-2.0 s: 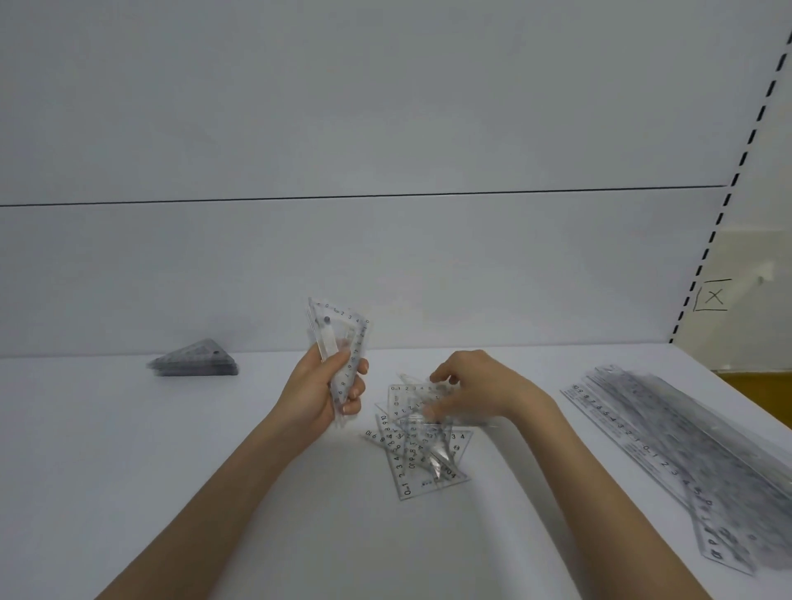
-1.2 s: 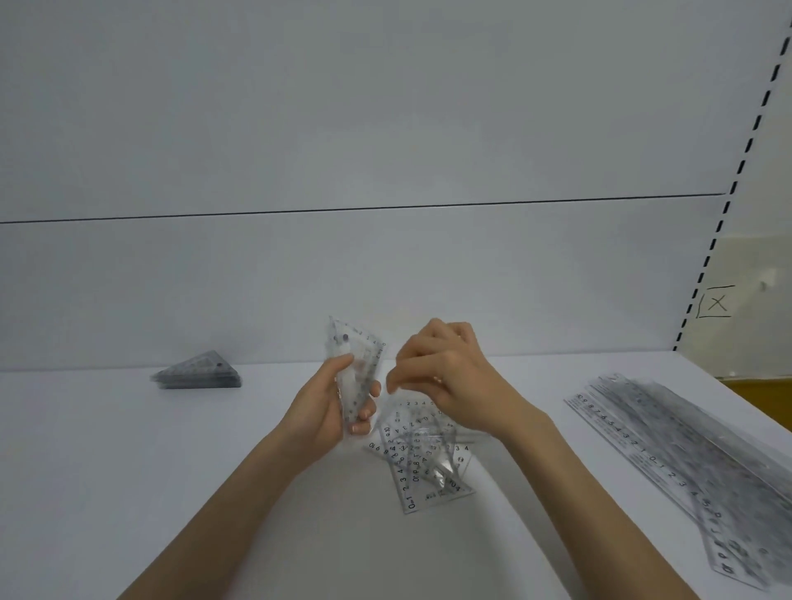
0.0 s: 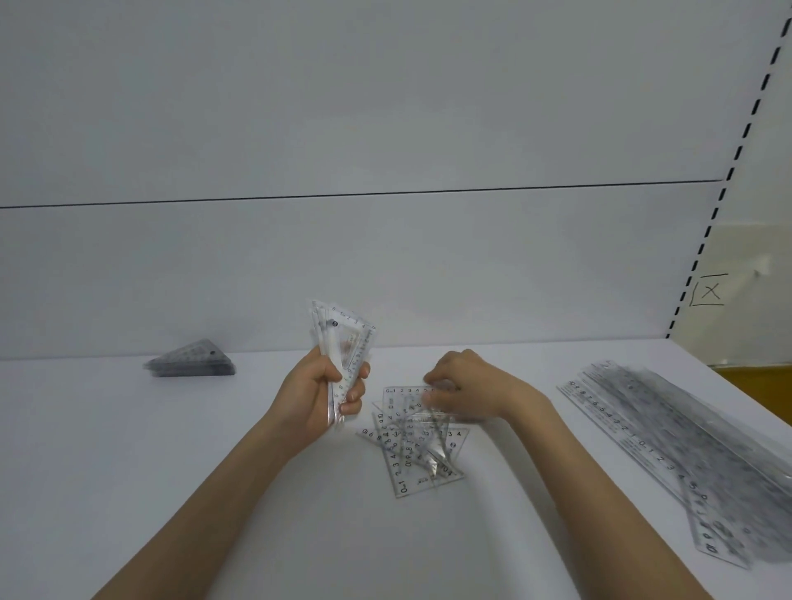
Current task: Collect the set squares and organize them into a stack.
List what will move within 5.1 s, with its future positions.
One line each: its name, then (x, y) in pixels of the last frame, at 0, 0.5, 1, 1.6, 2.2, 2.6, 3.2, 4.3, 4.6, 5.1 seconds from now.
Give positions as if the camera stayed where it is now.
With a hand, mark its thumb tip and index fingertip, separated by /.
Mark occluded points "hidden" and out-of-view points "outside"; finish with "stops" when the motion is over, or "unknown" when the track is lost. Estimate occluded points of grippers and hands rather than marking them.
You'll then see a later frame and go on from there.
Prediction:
bunch of clear set squares: (342, 354) (343, 356) (362, 361) (348, 358) (341, 357) (351, 356) (359, 364) (345, 361) (347, 359) (353, 362)
clear plastic set square: (418, 403) (418, 316) (371, 355) hidden hidden hidden hidden hidden hidden hidden
clear plastic set square: hidden hidden hidden (422, 406) (415, 375) (408, 355) (368, 361) hidden hidden hidden
clear plastic set square: hidden hidden hidden hidden hidden hidden hidden (407, 381) (403, 351) (375, 363)
left hand: (343, 381)/(365, 352) (344, 383)/(361, 351) (356, 356)/(389, 373) (349, 362)/(359, 358) (343, 361)/(349, 355) (353, 348)/(374, 357) (371, 365)/(385, 361) (353, 364)/(363, 356) (358, 353)/(366, 354) (355, 350)/(381, 366)
right hand: (421, 395)/(443, 406) (419, 341)/(419, 341) (372, 367)/(384, 377) (413, 402)/(424, 380) (414, 380)/(423, 355) (401, 346)/(397, 349) (369, 364)/(393, 372) (430, 402)/(429, 393) (408, 358)/(408, 355) (374, 373)/(375, 369)

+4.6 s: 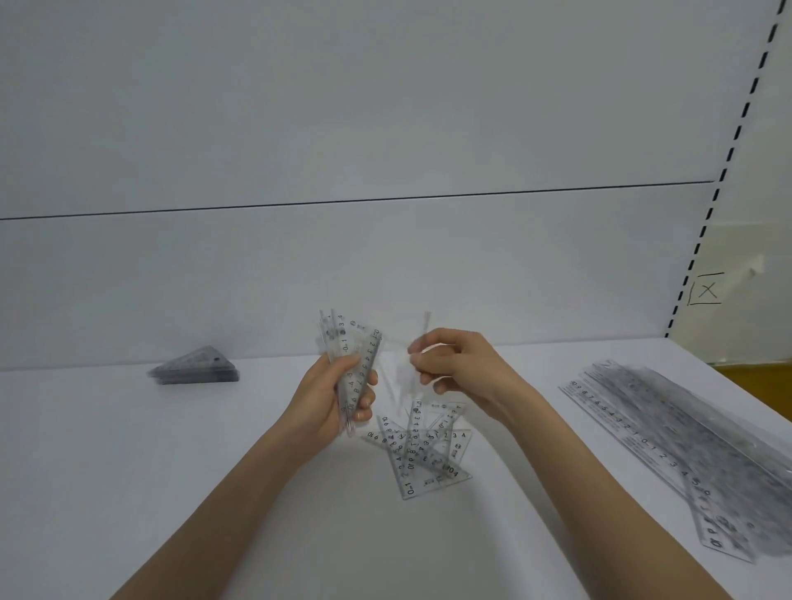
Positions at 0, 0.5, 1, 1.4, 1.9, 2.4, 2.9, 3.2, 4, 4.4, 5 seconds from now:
bunch of clear set squares: (350, 364) (356, 367) (364, 369) (344, 357) (345, 364) (342, 362) (352, 368) (366, 369) (345, 356) (338, 359) (336, 359)
clear plastic set square: (406, 355) (378, 368) (374, 366) hidden hidden hidden hidden hidden hidden hidden hidden
clear plastic set square: (427, 426) (427, 426) (427, 426) (427, 426) (423, 422) (411, 396) (415, 357) (386, 376) hidden hidden hidden
clear plastic set square: hidden hidden hidden hidden hidden (431, 432) (431, 432) (431, 432) (431, 432) (427, 432) (432, 408)
left hand: (361, 358)/(369, 359) (358, 355)/(384, 370) (376, 364)/(388, 362) (355, 370)/(363, 349) (355, 376)/(359, 356) (353, 374)/(358, 349) (367, 363)/(378, 362) (364, 352)/(401, 363) (364, 381)/(363, 353) (359, 383)/(356, 357) (356, 381)/(355, 357)
right hand: (411, 361)/(411, 359) (378, 377)/(378, 374) (372, 382)/(393, 365) (426, 365)/(417, 365) (427, 439)/(437, 399) (433, 371)/(429, 364) (453, 322)/(433, 332) (412, 358)/(405, 337) (410, 408)/(415, 394) (419, 452)/(419, 426) (437, 433)/(429, 383)

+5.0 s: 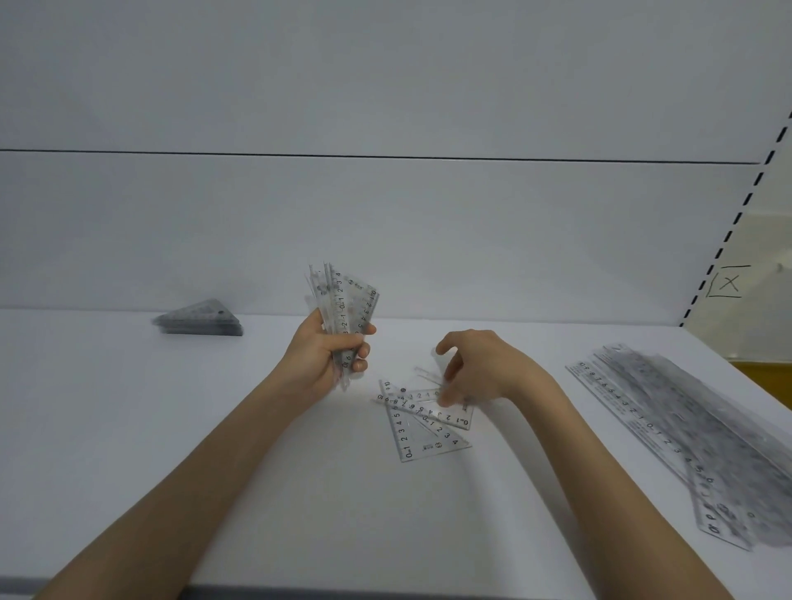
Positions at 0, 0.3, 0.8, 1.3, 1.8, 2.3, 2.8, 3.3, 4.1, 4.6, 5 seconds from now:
bunch of clear set squares: (344, 318) (342, 317) (374, 330) (370, 324) (346, 323) (369, 332) (377, 341) (345, 320) (340, 320) (333, 380) (344, 407)
clear plastic set square: (438, 375) (428, 357) (386, 324) hidden hidden hidden hidden hidden hidden hidden hidden
clear plastic set square: (437, 407) (437, 407) (437, 407) (437, 407) (440, 408) (413, 350) (385, 336) hidden hidden hidden hidden
clear plastic set square: (420, 437) (420, 437) (420, 437) (420, 437) (420, 437) (420, 437) (420, 437) (418, 431) (401, 428) outside (409, 420)
left hand: (362, 342)/(363, 318) (368, 335)/(363, 315) (383, 330)/(406, 334) (381, 358)/(391, 333) (361, 347)/(368, 324) (378, 327)/(396, 335) (391, 384)/(398, 351) (366, 348)/(366, 313) (358, 345)/(361, 313) (356, 409)/(365, 374) (339, 373)/(384, 385)
right hand: (440, 400)/(436, 351) (449, 363)/(453, 367) (393, 336)/(404, 322) (402, 318)/(406, 294) (432, 422)/(420, 390) (410, 334)/(398, 335) (394, 341)/(372, 346) (400, 428)/(399, 366) (409, 429)/(383, 420) outside/(395, 595) (427, 424)/(414, 412)

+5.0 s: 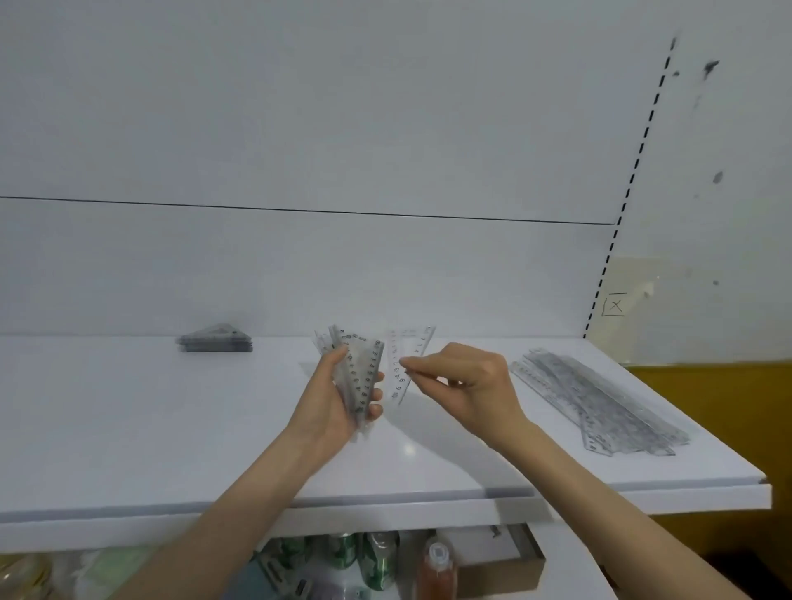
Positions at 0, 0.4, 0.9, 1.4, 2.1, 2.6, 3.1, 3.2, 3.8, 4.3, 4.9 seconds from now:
bunch of clear set squares: (356, 371) (369, 341) (363, 325) (368, 336) (356, 372) (359, 376) (362, 376) (362, 376) (359, 377) (356, 375) (350, 374)
clear plastic set square: (408, 353) (385, 336) hidden hidden hidden hidden hidden hidden hidden hidden hidden
left hand: (354, 347)/(381, 356) (392, 342)/(387, 329) (391, 343)/(393, 338) (332, 364)/(322, 325) (337, 390)/(356, 353) (343, 388)/(357, 367) (340, 390)/(348, 372) (339, 390)/(351, 370) (339, 390)/(356, 370) (338, 396)/(345, 357) (326, 390)/(333, 367)
right hand: (415, 364)/(407, 359) (408, 358)/(380, 348) (340, 338)/(357, 338) (354, 351)/(367, 344) (368, 382)/(369, 356) (392, 385)/(389, 377) (404, 383)/(401, 377) (398, 385)/(395, 376) (382, 384)/(382, 368) (371, 393)/(377, 372) (341, 391)/(345, 366)

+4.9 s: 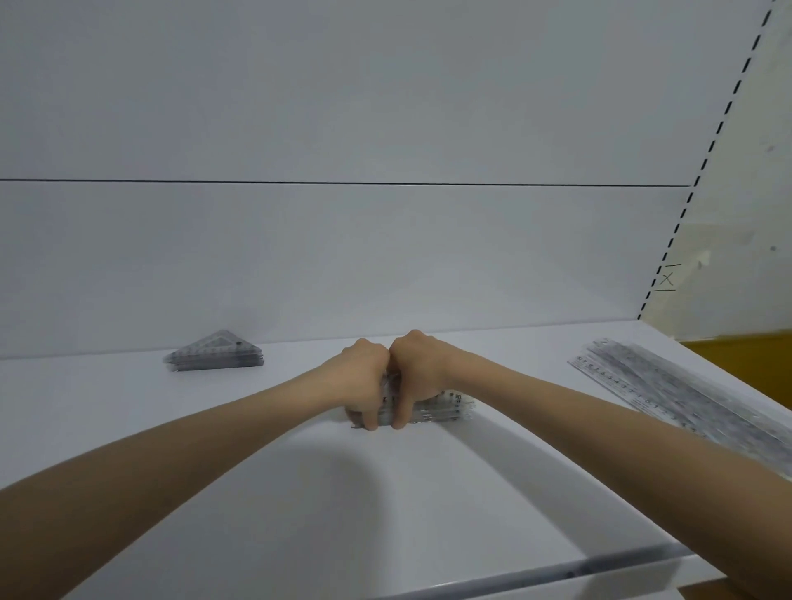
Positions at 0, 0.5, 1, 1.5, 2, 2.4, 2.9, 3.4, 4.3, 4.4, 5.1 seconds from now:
bunch of clear set squares: (402, 403) (400, 402) (401, 400) (397, 404) (397, 401) (353, 373) (322, 348) stops
left hand: (375, 427)/(377, 392) (354, 420)/(365, 387) (350, 420)/(367, 383) (344, 421)/(363, 383) (359, 410)/(368, 385) (323, 382)/(330, 352) (296, 357)/(301, 326) (297, 366)/(300, 330) (306, 366)/(300, 329) (307, 364)/(301, 329) (303, 362)/(300, 321)
right hand: (393, 426)/(395, 393) (444, 422)/(443, 398) (457, 420)/(452, 401) (456, 420)/(456, 407) (430, 418)/(444, 398) (385, 389)/(398, 372) (350, 361)/(357, 341) (346, 360)/(351, 343) (358, 361)/(365, 339) (359, 359)/(365, 337) (353, 357)/(359, 331)

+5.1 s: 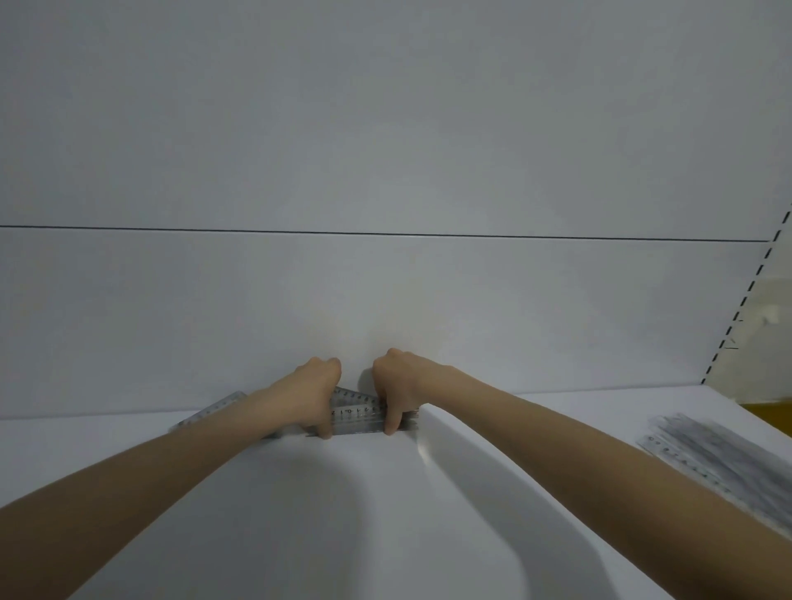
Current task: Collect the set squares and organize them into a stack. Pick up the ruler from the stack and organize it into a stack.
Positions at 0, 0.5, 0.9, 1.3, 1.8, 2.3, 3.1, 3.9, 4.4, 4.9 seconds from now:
clear straight ruler: hidden hidden hidden hidden outside (787, 483) (750, 402) (749, 391) (781, 395) outside
left hand: (330, 435)/(328, 386) (370, 375)/(343, 332) (493, 351)/(486, 320) (711, 370)/(687, 344) (750, 425)/(725, 413) (735, 415)/(732, 421) (770, 422)/(781, 425) (760, 413)/(772, 393) (789, 418)/outside outside
right hand: (387, 430)/(396, 400) (409, 419)/(418, 371) (535, 379)/(516, 337) (789, 403)/(753, 363) outside/(781, 463) (769, 462)/(775, 463) (762, 401)/(751, 407) outside outside (790, 371)/outside

